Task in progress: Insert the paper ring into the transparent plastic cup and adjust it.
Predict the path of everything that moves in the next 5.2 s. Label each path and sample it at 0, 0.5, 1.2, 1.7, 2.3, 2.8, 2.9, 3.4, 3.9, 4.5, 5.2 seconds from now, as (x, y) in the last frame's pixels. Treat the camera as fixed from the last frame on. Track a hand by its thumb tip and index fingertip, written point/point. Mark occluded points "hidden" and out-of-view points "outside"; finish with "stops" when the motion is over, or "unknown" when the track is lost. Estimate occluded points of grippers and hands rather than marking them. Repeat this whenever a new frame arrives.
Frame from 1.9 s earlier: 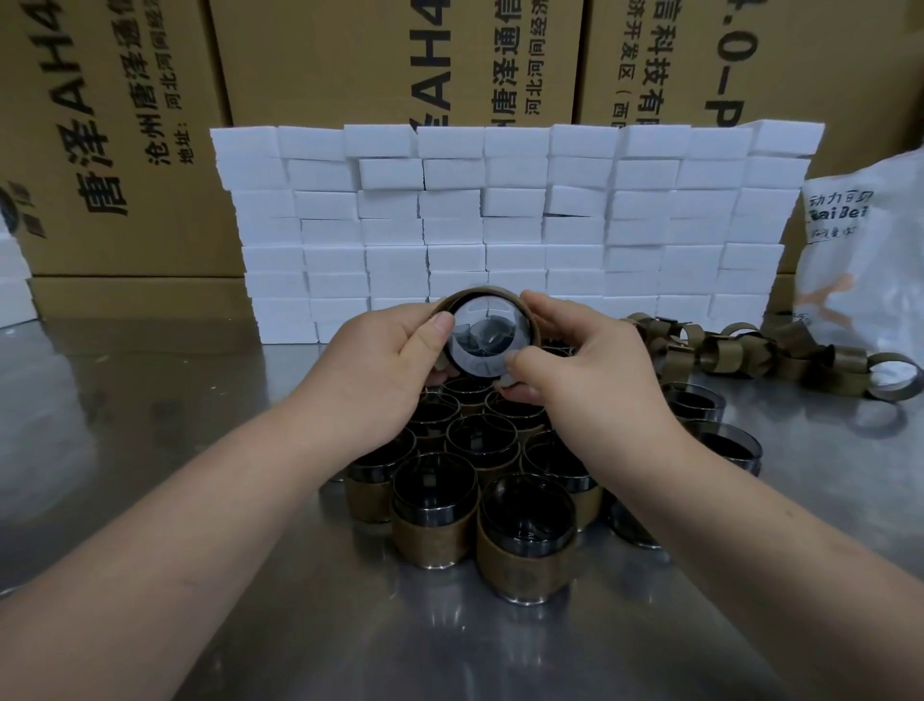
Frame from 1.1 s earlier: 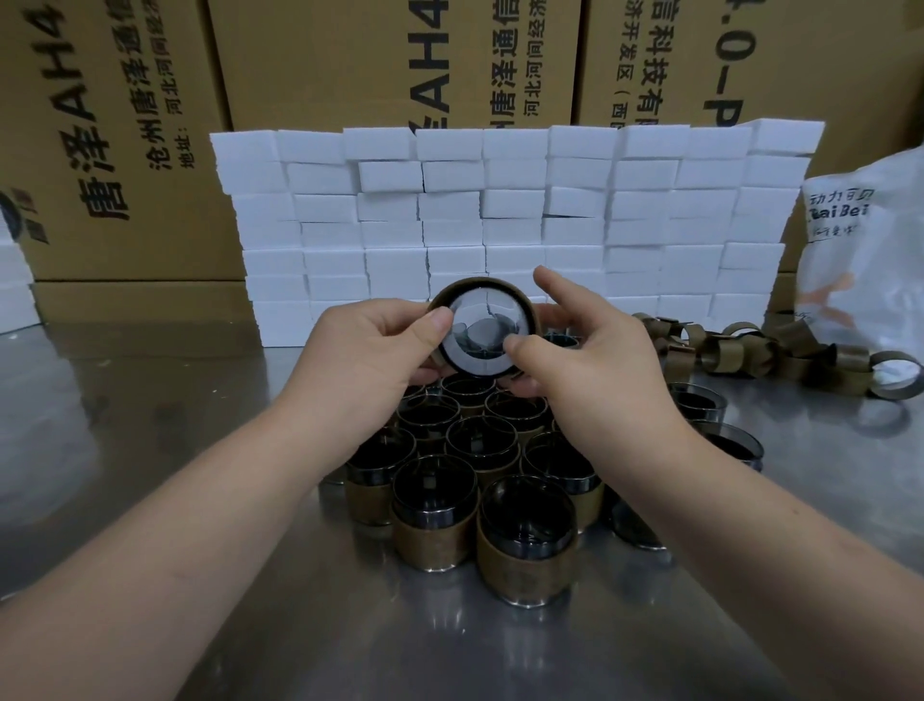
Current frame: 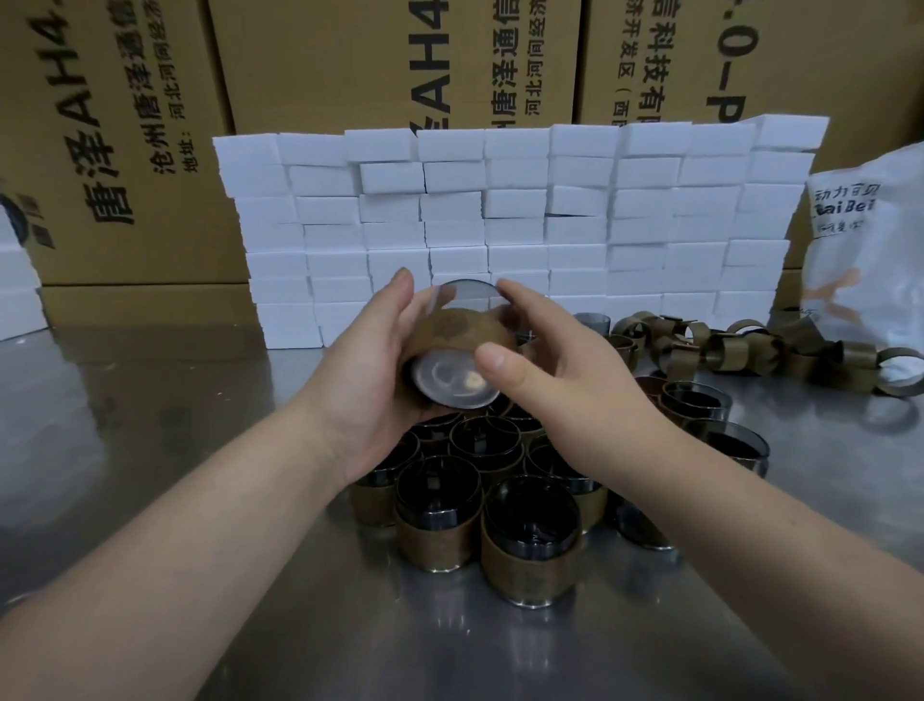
smoky transparent plastic cup: (461, 344) (446, 343) (442, 357) (439, 362) (440, 368) (440, 370) (440, 370) (440, 372) (442, 374) (440, 376) (443, 382)
brown paper ring: (459, 338) (447, 347) (444, 362) (442, 365) (443, 366) (444, 368) (444, 367) (444, 368) (446, 368) (446, 370) (448, 376)
left hand: (412, 269)/(481, 291) (403, 272)/(460, 282) (398, 272)/(423, 322) (401, 271)/(418, 337) (406, 275)/(413, 336) (412, 273)/(425, 342) (413, 271)/(435, 347) (414, 270)/(423, 339) (420, 272)/(429, 337) (410, 269)/(408, 345) (406, 267)/(422, 359)
right hand: (468, 353)/(481, 264) (458, 382)/(462, 274) (445, 391)/(448, 292) (450, 398)/(438, 305) (450, 399)/(442, 312) (450, 394)/(441, 314) (450, 392)/(441, 312) (457, 392)/(442, 317) (455, 391)/(440, 321) (459, 395)/(440, 328) (472, 343)/(454, 353)

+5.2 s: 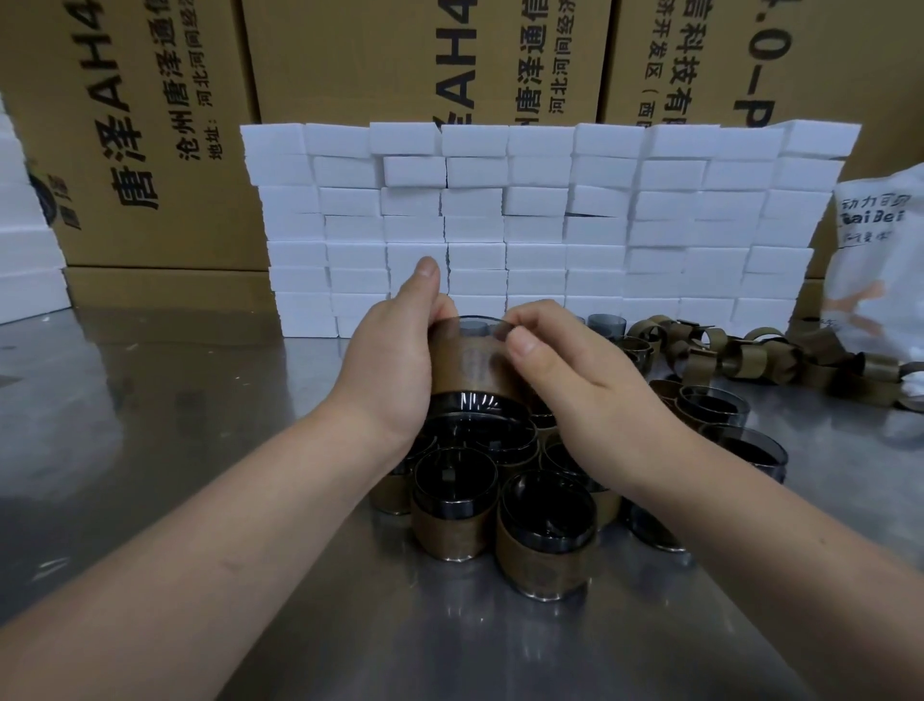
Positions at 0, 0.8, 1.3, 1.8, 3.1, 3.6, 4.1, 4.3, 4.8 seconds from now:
smoky transparent plastic cup: (475, 371) (370, 379) (343, 380) (365, 384) stops
brown paper ring: (475, 367) (379, 377) (349, 380) hidden hidden hidden hidden hidden hidden
right hand: (501, 335)/(481, 345) (479, 372)/(458, 349) (471, 390)/(447, 374) (488, 366)/(468, 359) (737, 411)/(733, 389) (698, 435)/(713, 403) (710, 411)/(742, 359) (699, 406)/(705, 344) (686, 393)/(696, 362)

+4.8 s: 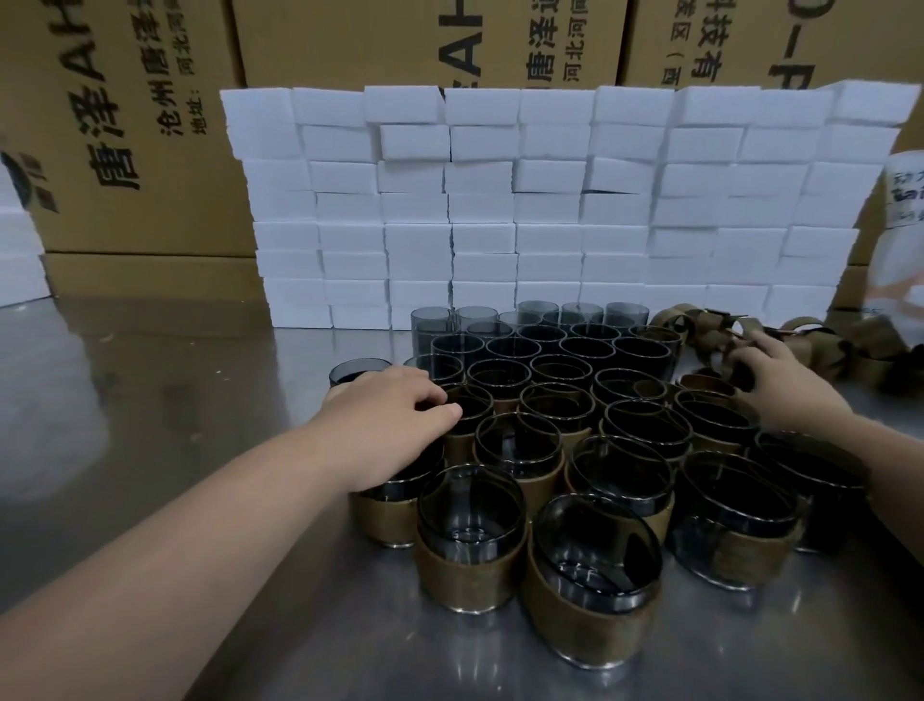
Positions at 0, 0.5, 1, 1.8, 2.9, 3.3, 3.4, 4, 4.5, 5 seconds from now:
smoky transparent plastic cup: (458, 351) (458, 351) (458, 351) (451, 350) (468, 340) (497, 339) (501, 343) (509, 356) (568, 313) (543, 321)
brown paper ring: (739, 366) (746, 381) (779, 420) (796, 413) (827, 273) (563, 291) (566, 323) (550, 361) (594, 326) (541, 343)
left hand: (462, 395)/(460, 389) (462, 395)/(457, 389) (457, 391)/(455, 390) (452, 332)/(452, 344) (422, 362)/(458, 340) (472, 321)/(506, 321) (473, 317)/(504, 323) (448, 292)/(489, 330) (614, 337)/(554, 267) (499, 337)/(507, 289)
right hand: (719, 388)/(730, 354) (735, 406)/(750, 398) (774, 479)/(767, 446) (751, 425)/(790, 420) (778, 267)/(794, 278) (614, 217)/(568, 262) (594, 260)/(548, 301) (567, 333)/(527, 317) (619, 317)/(603, 278) (519, 400)/(577, 265)

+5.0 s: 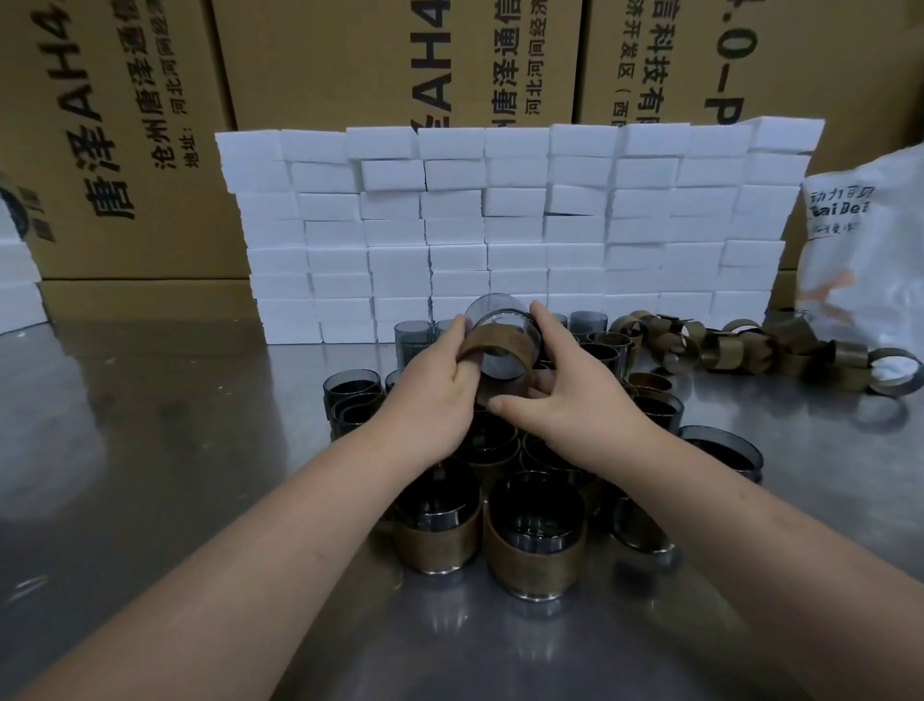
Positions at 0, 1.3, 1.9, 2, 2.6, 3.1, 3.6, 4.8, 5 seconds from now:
smoky transparent plastic cup: (501, 335) (498, 325) (494, 334) (495, 335) (493, 338) (488, 343) (481, 345) (482, 363) (483, 362)
brown paper ring: (500, 354) (498, 331) (496, 335) (497, 336) (494, 339) (488, 343) (481, 348) (482, 358) (482, 358)
left hand: (465, 350)/(472, 310) (475, 321)/(473, 301) (452, 320)/(460, 334) (456, 323)/(462, 344) (449, 300)/(463, 282) (449, 291)/(483, 302) (447, 289)/(475, 316) (462, 290)/(484, 332) (457, 288)/(485, 330)
right hand: (481, 401)/(526, 290) (503, 378)/(523, 287) (509, 382)/(511, 300) (508, 382)/(510, 300) (497, 389)/(523, 287) (496, 351)/(505, 283) (492, 357)/(497, 278) (479, 363)/(480, 314) (478, 363)/(482, 310)

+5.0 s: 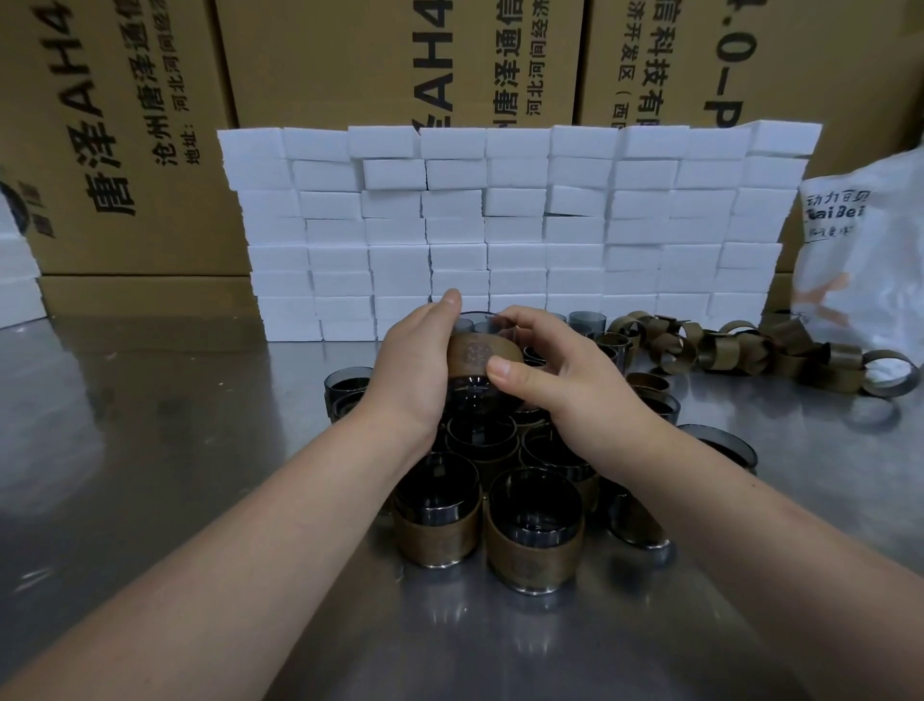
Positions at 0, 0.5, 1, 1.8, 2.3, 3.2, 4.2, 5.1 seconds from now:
smoky transparent plastic cup: (484, 360) (483, 361) (484, 362) (505, 341) (410, 313) (437, 342) (434, 363) (434, 363)
brown paper ring: (484, 356) (483, 357) (484, 357) (505, 344) (422, 319) (444, 353) hidden hidden
left hand: (459, 287)/(487, 328) (448, 288)/(491, 332) (443, 286)/(477, 330) (510, 331)/(495, 283) (428, 316)/(396, 324) (438, 346)/(416, 357) (499, 390)/(471, 375) (496, 389)/(469, 380)
right hand: (479, 361)/(483, 309) (482, 361)/(480, 312) (480, 364)/(479, 319) (515, 334)/(520, 297) (492, 354)/(486, 320) (454, 425)/(442, 405) (592, 283)/(570, 290) (633, 297)/(640, 305)

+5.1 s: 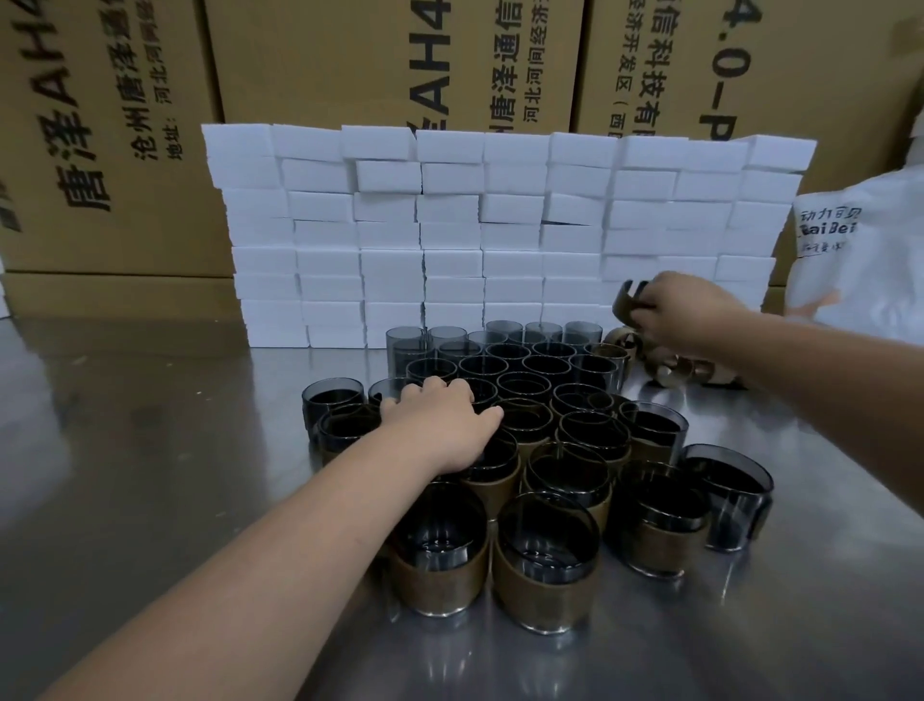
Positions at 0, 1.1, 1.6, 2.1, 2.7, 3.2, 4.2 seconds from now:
smoky transparent plastic cup: (482, 370) (483, 373) (532, 340) (558, 328) (485, 303) (514, 288) (523, 281)
brown paper ring: (634, 304) (481, 325) (585, 294) (572, 312) (554, 337) (543, 325) (522, 295)
left hand: (497, 403)/(466, 392) (497, 404)/(463, 391) (520, 398)/(491, 360) (584, 397)/(565, 287) (521, 340)/(479, 256) (518, 337)/(484, 229) (479, 312)/(478, 240)
right hand: (636, 308)/(643, 317) (482, 349)/(476, 369) (561, 315)/(554, 313) (565, 317)/(554, 337) (567, 322)/(558, 296) (552, 303)/(526, 235) (513, 341)/(536, 229)

